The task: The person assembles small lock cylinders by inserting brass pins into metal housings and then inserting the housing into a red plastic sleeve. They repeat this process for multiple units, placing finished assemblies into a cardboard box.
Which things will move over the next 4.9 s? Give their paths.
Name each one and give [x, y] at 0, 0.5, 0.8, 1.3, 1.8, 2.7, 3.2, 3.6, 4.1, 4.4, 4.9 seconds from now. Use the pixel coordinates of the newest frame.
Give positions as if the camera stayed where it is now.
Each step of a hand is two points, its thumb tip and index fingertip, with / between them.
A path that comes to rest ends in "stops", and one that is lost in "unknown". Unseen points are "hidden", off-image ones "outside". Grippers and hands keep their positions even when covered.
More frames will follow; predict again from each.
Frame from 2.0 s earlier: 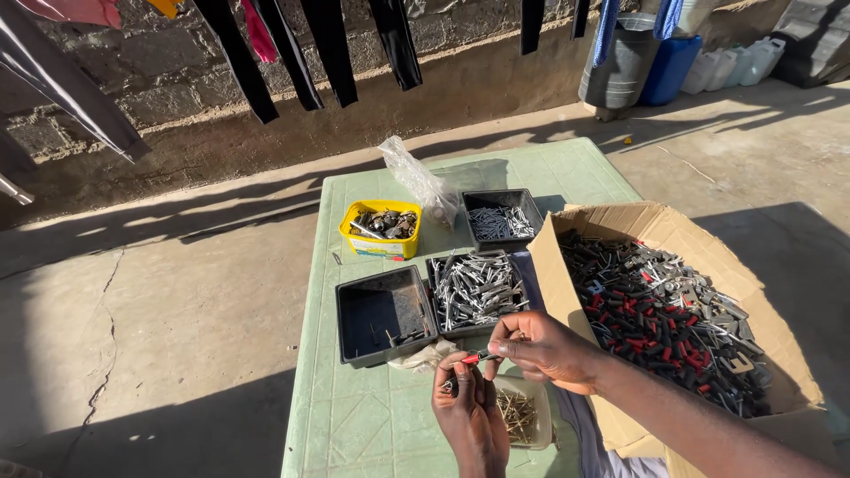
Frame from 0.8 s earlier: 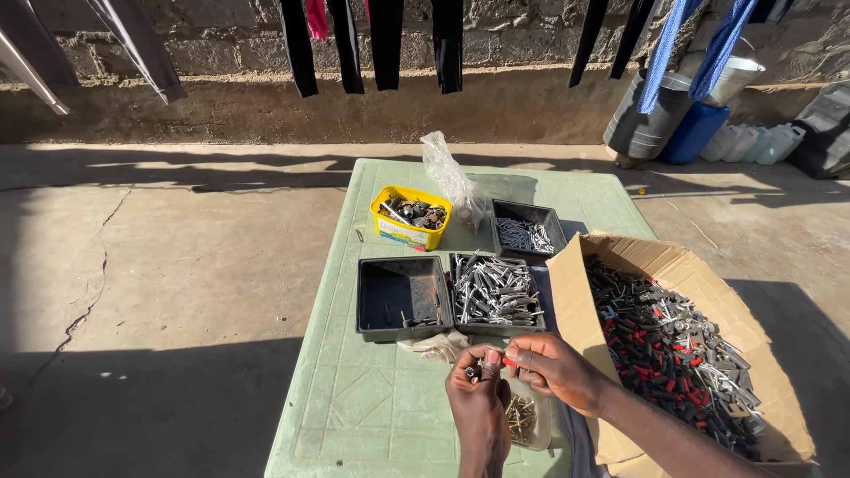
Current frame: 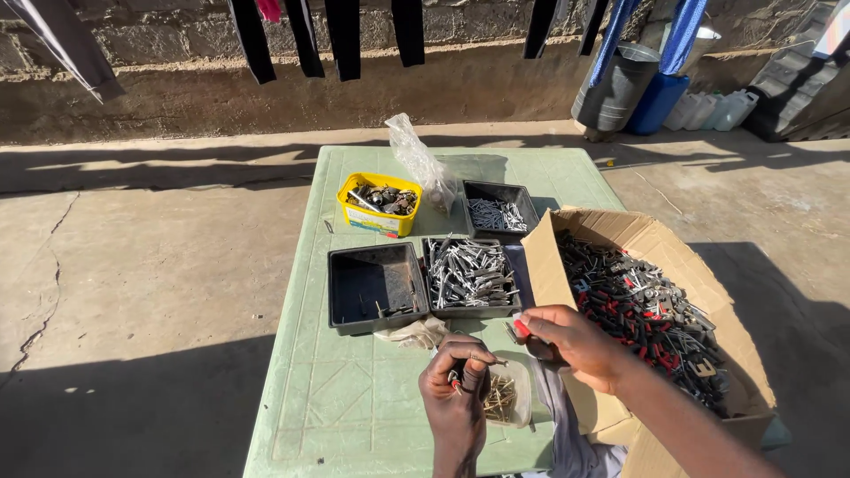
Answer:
red plastic sleeve: [522, 328] [625, 308] hidden hidden hidden hidden hidden hidden hidden hidden hidden
handful of small pins and housings: [456, 381] [460, 358] [456, 371] [464, 358] [462, 355] [449, 358] [458, 361] [450, 358] [434, 359] [448, 360] [452, 362]
left hand: [478, 356]/[491, 365] [481, 341]/[491, 346] [480, 351]/[493, 356] [446, 344]/[464, 314] [435, 341]/[456, 323] [463, 332]/[468, 335] [475, 330]/[482, 327] [472, 325]/[479, 326] [448, 330]/[457, 331] [468, 332]/[473, 334] [477, 328]/[476, 333]
right hand: [525, 321]/[514, 323] [630, 302]/[633, 314] [646, 311]/[623, 303] [472, 380]/[473, 353] [483, 354]/[497, 356] [479, 330]/[481, 349] [488, 327]/[499, 346] [479, 362]/[485, 374] [495, 342]/[475, 356] [481, 336]/[479, 347] [486, 333]/[496, 352]

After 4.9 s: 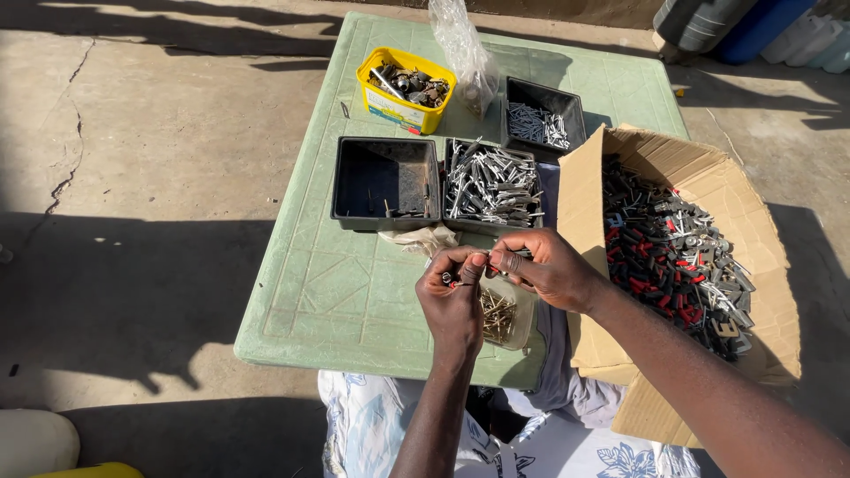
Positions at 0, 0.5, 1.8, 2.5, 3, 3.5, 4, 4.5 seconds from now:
red plastic sleeve: [489, 256] [495, 258] [667, 231] hidden hidden hidden hidden hidden
handful of small pins and housings: [449, 278] [452, 276] [428, 275] [429, 275] [448, 280] [451, 284] [472, 284] hidden
left hand: [484, 246]/[482, 252] [485, 244]/[487, 250] [466, 257]/[466, 257] [465, 256]/[471, 255] [492, 265]/[496, 260] [403, 254]/[462, 221] [469, 248]/[486, 238] [492, 255]/[493, 255]
right hand: [493, 253]/[500, 275] [496, 246]/[500, 268] [674, 218]/[663, 212] [673, 205]/[652, 218] [503, 283]/[494, 287] [478, 282]/[458, 262] [506, 255]/[496, 250] [489, 270]/[484, 276]

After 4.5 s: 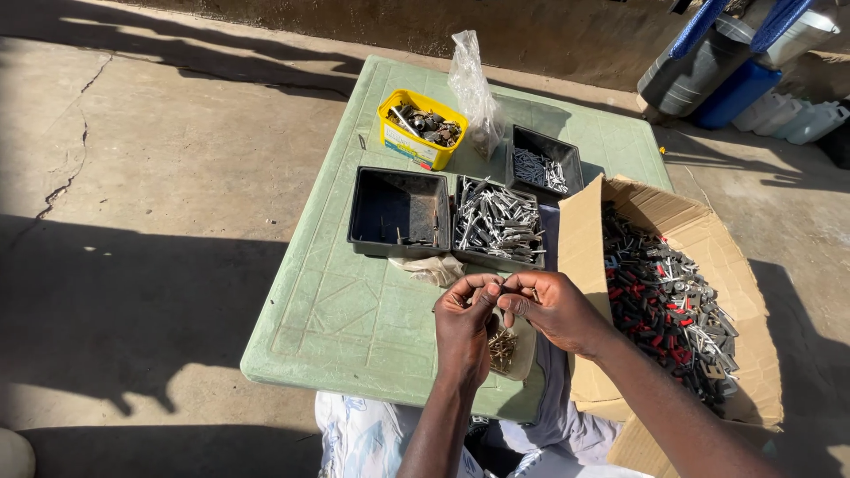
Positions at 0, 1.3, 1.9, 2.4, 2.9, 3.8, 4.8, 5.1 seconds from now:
left hand: [504, 281]/[504, 281] [488, 275]/[500, 283] [497, 282]/[503, 289] [501, 277]/[505, 281] [500, 282]/[500, 292] [488, 285]/[494, 301] [512, 283]/[513, 292] [512, 287]/[507, 299]
right hand: [498, 296]/[492, 302] [500, 294]/[493, 306] [511, 289]/[509, 306] [510, 293]/[509, 318] [509, 287]/[510, 309] [509, 288]/[512, 302] [517, 292]/[517, 308] [513, 306]/[502, 292]

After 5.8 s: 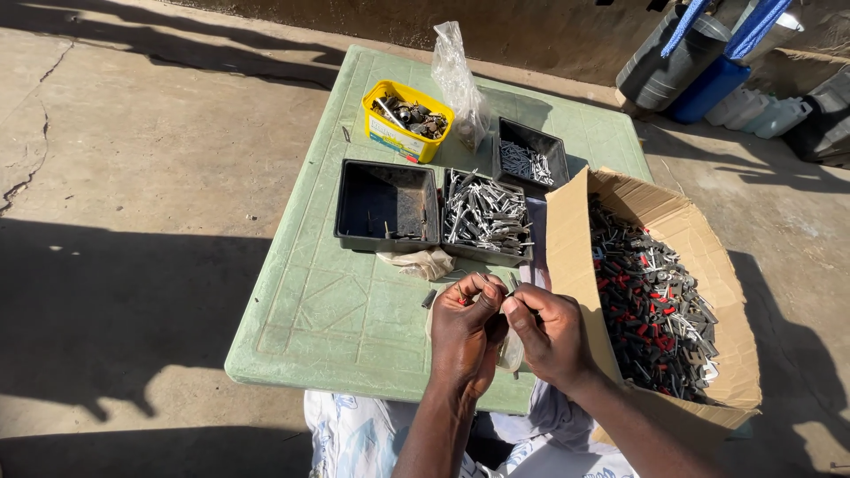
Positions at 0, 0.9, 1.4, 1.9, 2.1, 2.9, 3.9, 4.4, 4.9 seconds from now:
left hand: [496, 282]/[493, 305] [510, 283]/[509, 294] [500, 281]/[501, 302] [499, 279]/[494, 297] [500, 280]/[497, 295] [502, 283]/[498, 288] [515, 300]/[509, 291] [506, 283]/[511, 289] [476, 267]/[484, 288]
right hand: [509, 302]/[528, 328] [506, 297]/[520, 296] [502, 293]/[506, 281] [503, 289]/[498, 280] [507, 285]/[501, 277] [520, 273]/[509, 277] [523, 288]/[521, 286] [531, 274]/[520, 280] [502, 285]/[502, 300]

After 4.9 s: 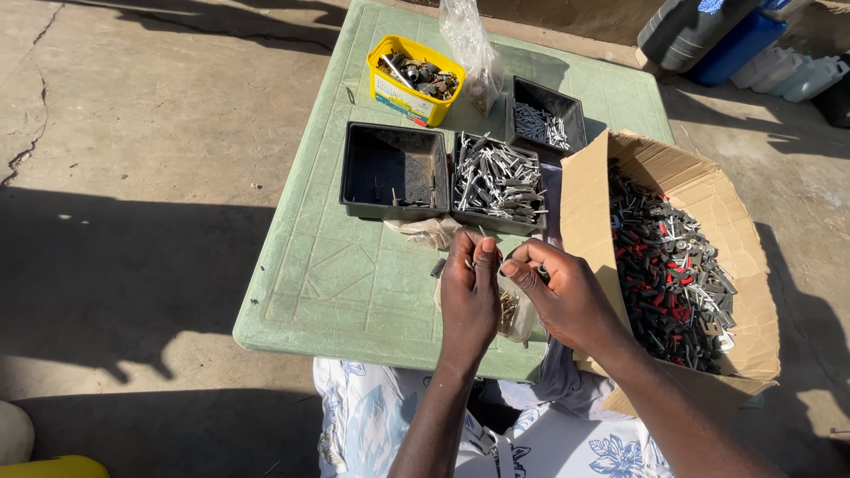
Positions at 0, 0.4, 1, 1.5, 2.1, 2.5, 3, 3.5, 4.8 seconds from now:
red plastic sleeve: [505, 252] [488, 251] [468, 247] [572, 264] hidden hidden hidden hidden hidden
handful of small pins and housings: [470, 264] [457, 261] [438, 256] [489, 274] [463, 245] [459, 242] [456, 237] hidden [462, 266]
left hand: [483, 238]/[490, 260] [470, 234]/[482, 257] [458, 230]/[470, 248] [530, 249]/[547, 243] [480, 241]/[494, 231] [473, 240]/[477, 255] [474, 231]/[473, 240] [465, 231]/[482, 227] [494, 249]/[491, 254]
right hand: [509, 257]/[509, 273] [497, 270]/[499, 290] [542, 273]/[535, 275] [558, 262]/[554, 278] [591, 212]/[570, 205] [673, 203]/[654, 214] [559, 233]/[537, 233] [522, 263]/[512, 239] [497, 266]/[491, 263]

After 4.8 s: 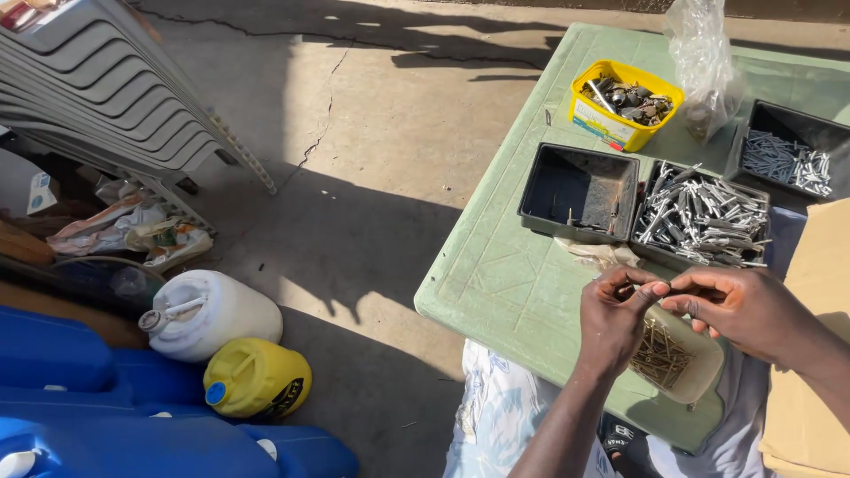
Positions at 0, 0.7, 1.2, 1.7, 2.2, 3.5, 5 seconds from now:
left hand: [666, 282]/[662, 287] [659, 282]/[658, 283] [666, 276]/[665, 283] [659, 279]/[659, 279] [661, 273]/[667, 275] [689, 298]/[682, 299] [650, 271]/[662, 294]
right hand: [670, 304]/[663, 299] [670, 302]/[683, 327] [664, 305]/[672, 313] [666, 306]/[676, 306] [672, 292]/[682, 302] [682, 289]/[683, 294] [709, 277]/[700, 279]

